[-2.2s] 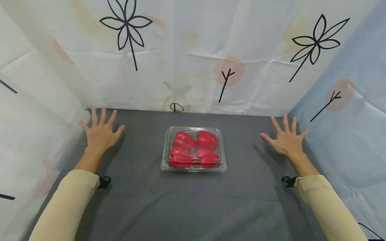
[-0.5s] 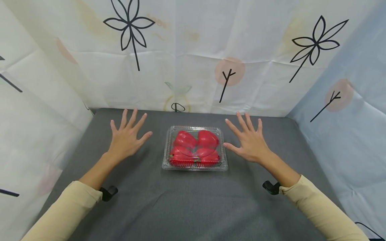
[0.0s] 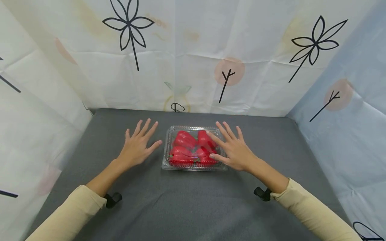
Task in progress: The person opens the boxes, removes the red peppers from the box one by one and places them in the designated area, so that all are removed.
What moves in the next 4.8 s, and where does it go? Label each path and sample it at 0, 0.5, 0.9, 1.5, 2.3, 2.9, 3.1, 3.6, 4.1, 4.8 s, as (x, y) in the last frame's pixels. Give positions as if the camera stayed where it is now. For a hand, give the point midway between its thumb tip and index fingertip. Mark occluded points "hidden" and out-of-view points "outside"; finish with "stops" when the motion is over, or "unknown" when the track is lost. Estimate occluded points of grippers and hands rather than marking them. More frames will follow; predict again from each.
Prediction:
right hand: (209, 145) (194, 161) (185, 171) (180, 174) (175, 173) stops

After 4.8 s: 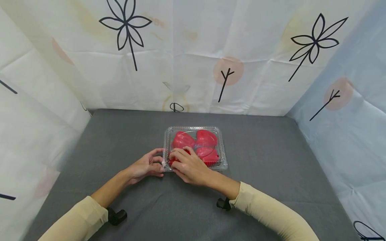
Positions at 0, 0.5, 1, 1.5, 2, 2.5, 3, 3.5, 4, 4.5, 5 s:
right hand: (172, 172) (172, 171) (172, 171) (171, 168) (182, 164) (197, 156) (210, 154) (212, 153) (215, 152) stops

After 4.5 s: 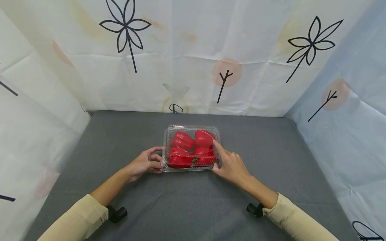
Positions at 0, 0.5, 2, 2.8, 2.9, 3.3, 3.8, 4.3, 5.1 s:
clear plastic clamshell box: (193, 149) (193, 149) (192, 152) (194, 156) (195, 156) (195, 157) (196, 158) stops
left hand: (164, 158) (163, 157) (162, 161) (164, 166) (164, 166) (165, 168) (166, 171) (166, 173) (166, 174)
right hand: (215, 153) (215, 153) (219, 148) (226, 129) (226, 127) (227, 116) (225, 115) (223, 119) (221, 129)

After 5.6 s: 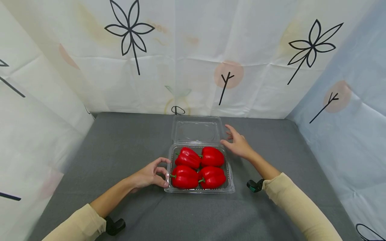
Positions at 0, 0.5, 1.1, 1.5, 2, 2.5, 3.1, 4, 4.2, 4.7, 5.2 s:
red bell pepper: (212, 177) (212, 177) (212, 177) (212, 177) (212, 178) (212, 178) (212, 176) (213, 166) (216, 158) (236, 131) (252, 127)
right hand: (223, 133) (215, 151) (212, 172) (211, 175) (210, 179) (210, 179) (211, 177) (214, 165) (217, 157) (238, 130) (256, 124)

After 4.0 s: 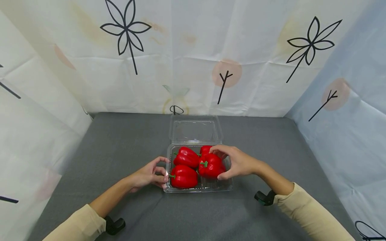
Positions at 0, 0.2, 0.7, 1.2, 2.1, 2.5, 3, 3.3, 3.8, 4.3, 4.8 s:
red bell pepper: (212, 166) (215, 158) (235, 131) (251, 127) (262, 134) stops
right hand: (213, 165) (216, 157) (237, 130) (255, 123) (266, 130) (266, 130) (267, 127) (260, 122) (236, 126) (218, 144) (211, 152)

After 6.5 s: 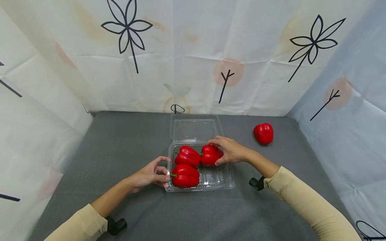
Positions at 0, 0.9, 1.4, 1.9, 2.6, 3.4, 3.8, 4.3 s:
red bell pepper: (212, 155) (212, 154) (213, 154) (216, 150) (232, 136) (246, 129) (247, 131) (247, 134)
right hand: (210, 154) (210, 154) (210, 153) (215, 148) (232, 135) (247, 127) (248, 129) (249, 132)

